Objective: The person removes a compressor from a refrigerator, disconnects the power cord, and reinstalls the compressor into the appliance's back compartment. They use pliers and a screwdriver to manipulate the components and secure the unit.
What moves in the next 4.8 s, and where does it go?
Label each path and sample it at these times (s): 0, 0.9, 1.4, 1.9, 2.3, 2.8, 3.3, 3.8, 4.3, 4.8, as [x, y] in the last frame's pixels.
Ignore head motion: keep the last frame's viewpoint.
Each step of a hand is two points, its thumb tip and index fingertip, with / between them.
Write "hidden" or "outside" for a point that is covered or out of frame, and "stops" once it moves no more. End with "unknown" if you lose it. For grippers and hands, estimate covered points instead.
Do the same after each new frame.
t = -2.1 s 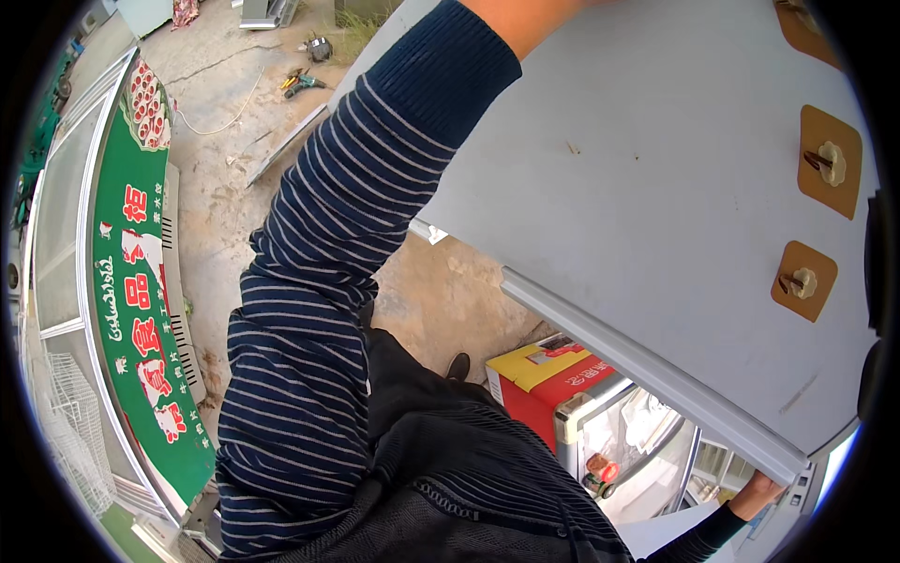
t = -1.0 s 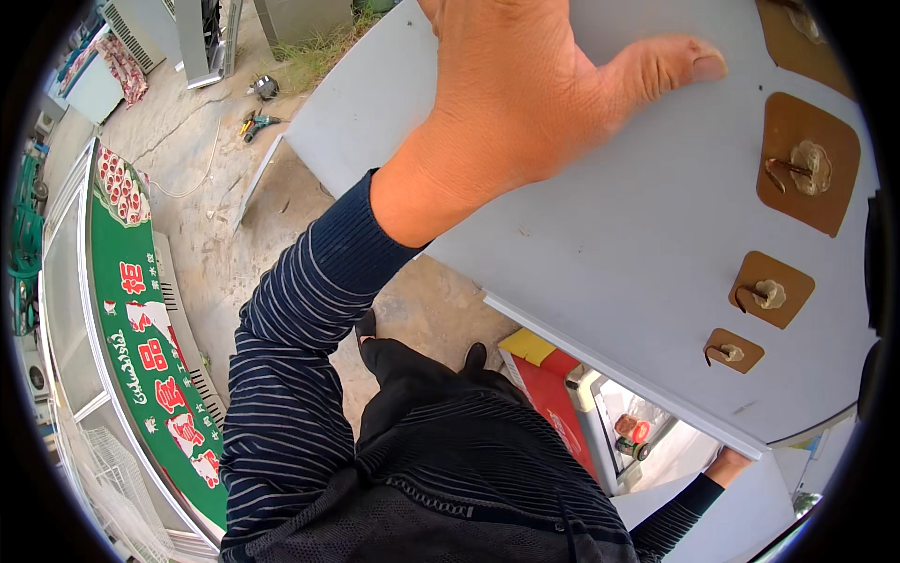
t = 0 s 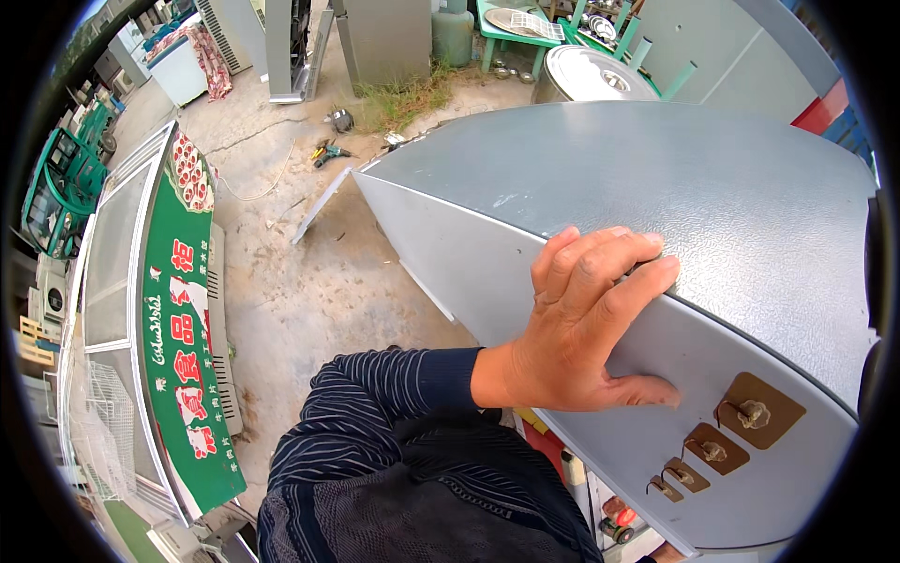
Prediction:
silver-gray refrigerator: [633, 267] [635, 314] [638, 319] [597, 284] [421, 251] stops
left hand: [673, 399]/[669, 263] [656, 476]/[666, 404] [656, 478]/[670, 414] [453, 377]/[457, 353] [304, 308]/[308, 288] [234, 186]/[239, 181] [235, 129]/[243, 130] [237, 76]/[241, 74] [276, 62]/[283, 63] [338, 35]/[349, 39]
right hand: [693, 449]/[691, 441] [623, 433]/[616, 429] [582, 433]/[575, 431] [507, 418]/[508, 418] [442, 398]/[443, 391] [349, 298]/[353, 301] [333, 188]/[330, 192] [291, 136]/[290, 142] [313, 142]/[309, 145] [341, 146]/[338, 146]

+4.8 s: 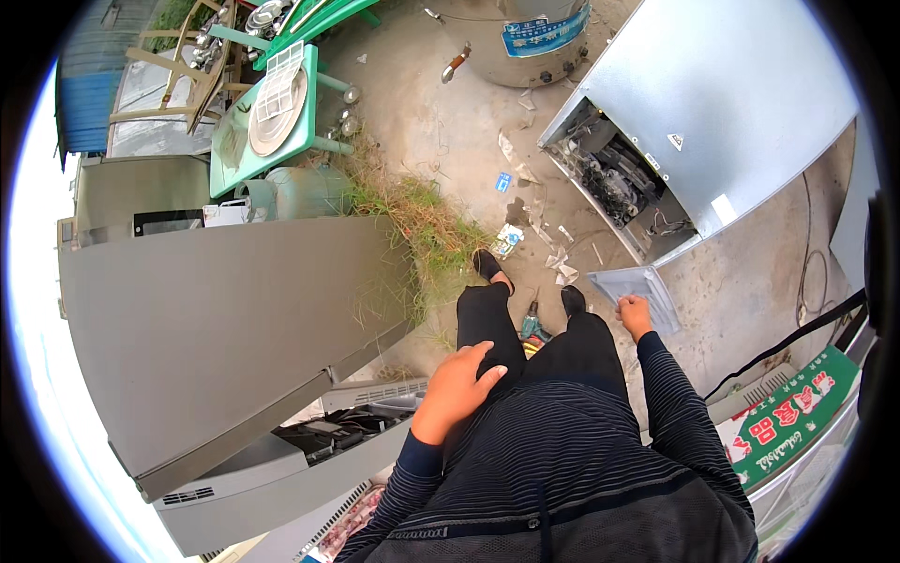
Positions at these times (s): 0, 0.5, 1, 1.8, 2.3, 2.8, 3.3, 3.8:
bunch of grass: [429, 232] [429, 232] [429, 232] [429, 232] [439, 235] [444, 249] [408, 238] [411, 226]
left hand: [502, 371]/[489, 345] [419, 226]/[417, 219] [438, 219]/[427, 220] [447, 258]/[426, 265] [476, 256]/[448, 267] [458, 276]/[454, 278] [402, 258]/[399, 259] [419, 255]/[418, 259]
right hand: [620, 299]/[617, 306] [582, 317]/[579, 318] [496, 277]/[496, 280] [476, 249]/[485, 232] [468, 275]/[468, 266] [448, 281]/[450, 279] [483, 285]/[483, 286] [452, 211]/[475, 208]

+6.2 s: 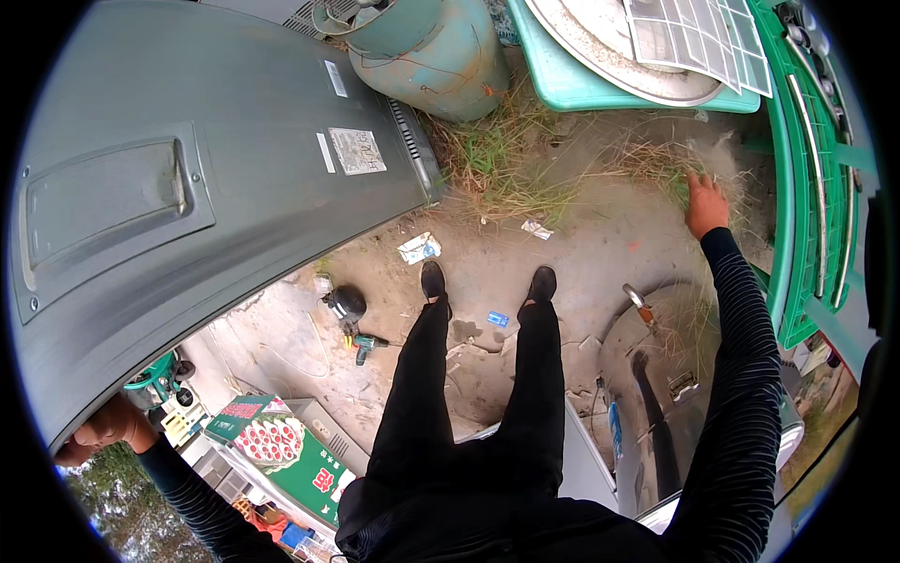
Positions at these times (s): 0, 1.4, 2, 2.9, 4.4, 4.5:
yellow-handled pliers: [347, 338] [347, 338] [347, 338] [347, 338] [403, 420] [413, 421]
right hand: [694, 206]/[693, 175] [318, 529]/[287, 504] [423, 424]/[417, 400] [388, 385]/[389, 377] [402, 416]/[402, 423] [412, 415]/[412, 424]

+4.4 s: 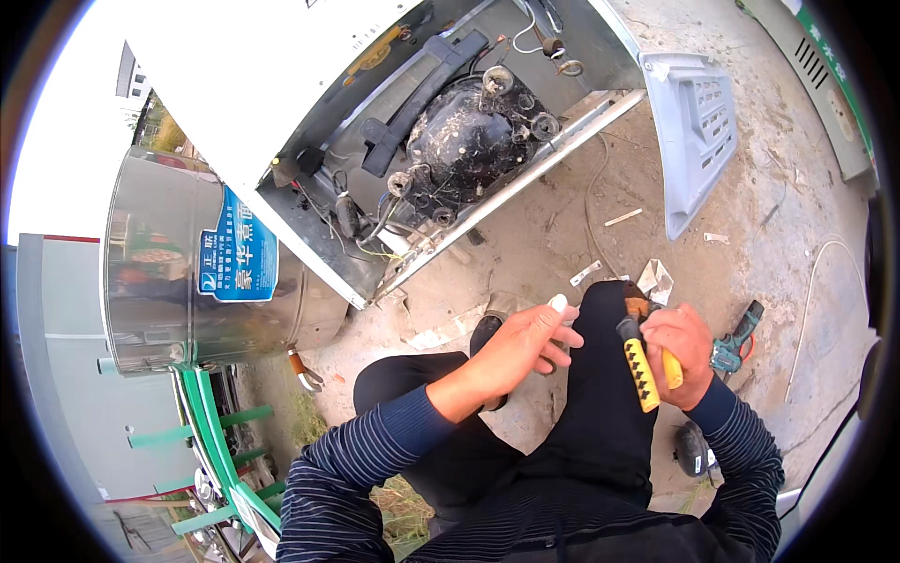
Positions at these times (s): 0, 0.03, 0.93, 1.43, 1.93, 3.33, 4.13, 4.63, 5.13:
yellow-handled pliers: [643, 349] [609, 348] [424, 329] [419, 306] [426, 302] [424, 300] [415, 285] [415, 288] [408, 285]
left hand: [557, 309]/[571, 322] [542, 301]/[563, 321] [419, 315]/[430, 325] [418, 272]/[426, 293] [430, 279]/[433, 284] [414, 302]/[435, 301] [406, 294]/[425, 284] [409, 292]/[427, 282] [414, 293]/[429, 286]
right hand: [651, 341]/[652, 336] [619, 346]/[617, 340] [432, 318]/[432, 323] [429, 304]/[435, 299] [423, 312]/[420, 325] [435, 303]/[437, 317] [427, 292]/[434, 294] [429, 306]/[422, 319] [423, 316]/[425, 326]

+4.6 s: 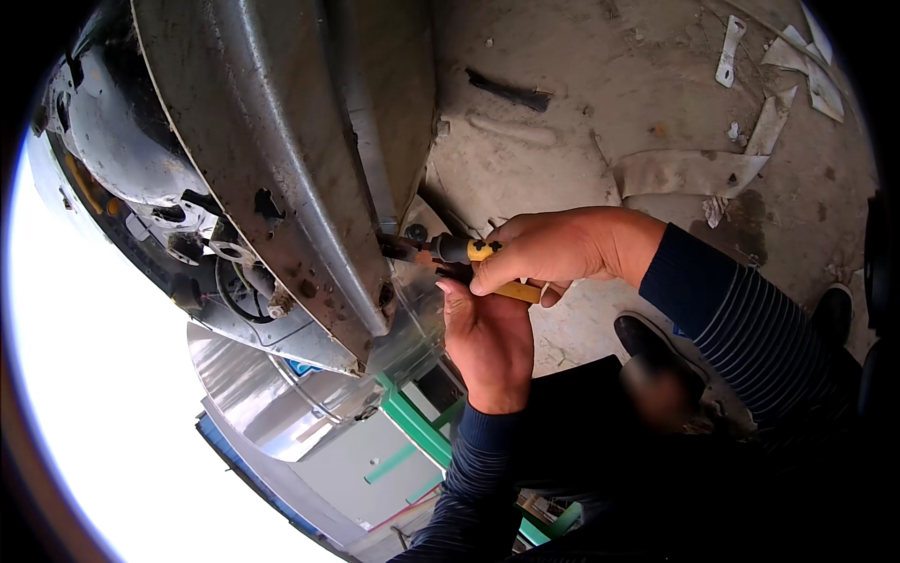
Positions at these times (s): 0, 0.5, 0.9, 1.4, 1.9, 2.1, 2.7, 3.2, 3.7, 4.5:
yellow-handled pliers: [457, 259] [443, 262] [441, 260] [460, 248] [495, 240] [502, 230] [483, 255] [503, 223] [512, 253] [540, 348]
left hand: [444, 278]/[466, 241] [443, 281]/[471, 245] [469, 220]/[484, 194] [491, 212]/[489, 192] [514, 209]/[506, 179] [472, 232]/[478, 194] [477, 197]/[474, 190] [500, 260]/[523, 249] [311, 349]/[307, 340] [346, 270]/[339, 255]
right hand: [479, 288]/[497, 299] [494, 295]/[514, 301] [504, 253]/[508, 205] [516, 255]/[492, 171] [530, 260]/[503, 243] [538, 225]/[518, 182] [517, 272]/[502, 224] [579, 209]/[561, 143] [411, 199]/[407, 224] [407, 198]/[407, 216]

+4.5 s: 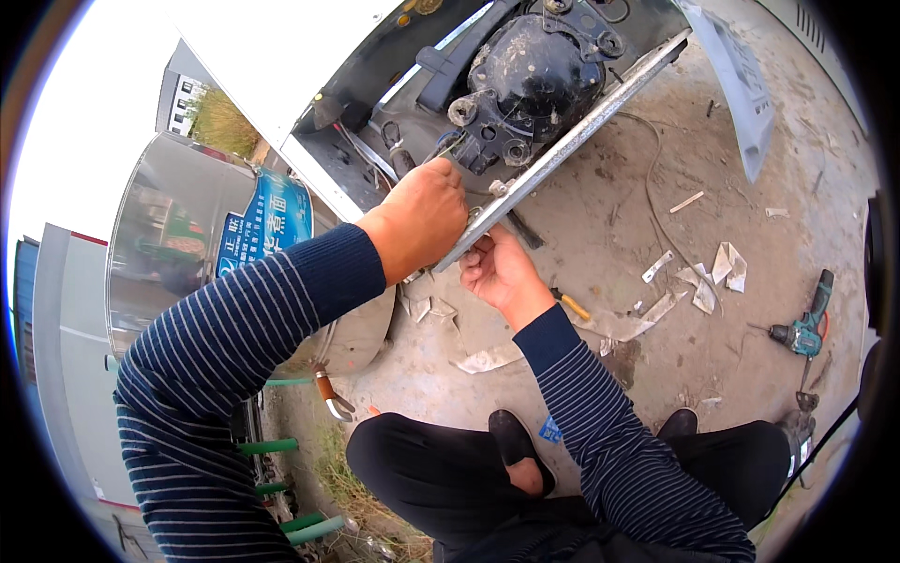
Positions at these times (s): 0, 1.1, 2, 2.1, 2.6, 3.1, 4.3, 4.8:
white cylindrical capacitor: hidden hidden hidden hidden [448, 219] [443, 214] [539, 316] [542, 301]
left hand: [442, 220]/[438, 210] [438, 221]/[436, 214] [436, 218]/[432, 209] [433, 214]/[431, 206] [424, 207]/[453, 201] [406, 153]/[395, 146] [523, 295]/[516, 282] [520, 282]/[514, 276]
right hand: [478, 222]/[475, 229] [472, 224]/[470, 227] [470, 229]/[469, 233] [470, 229]/[470, 233] [500, 241]/[493, 245] [518, 239]/[515, 244] [559, 333]/[560, 316] [559, 323]/[562, 307]

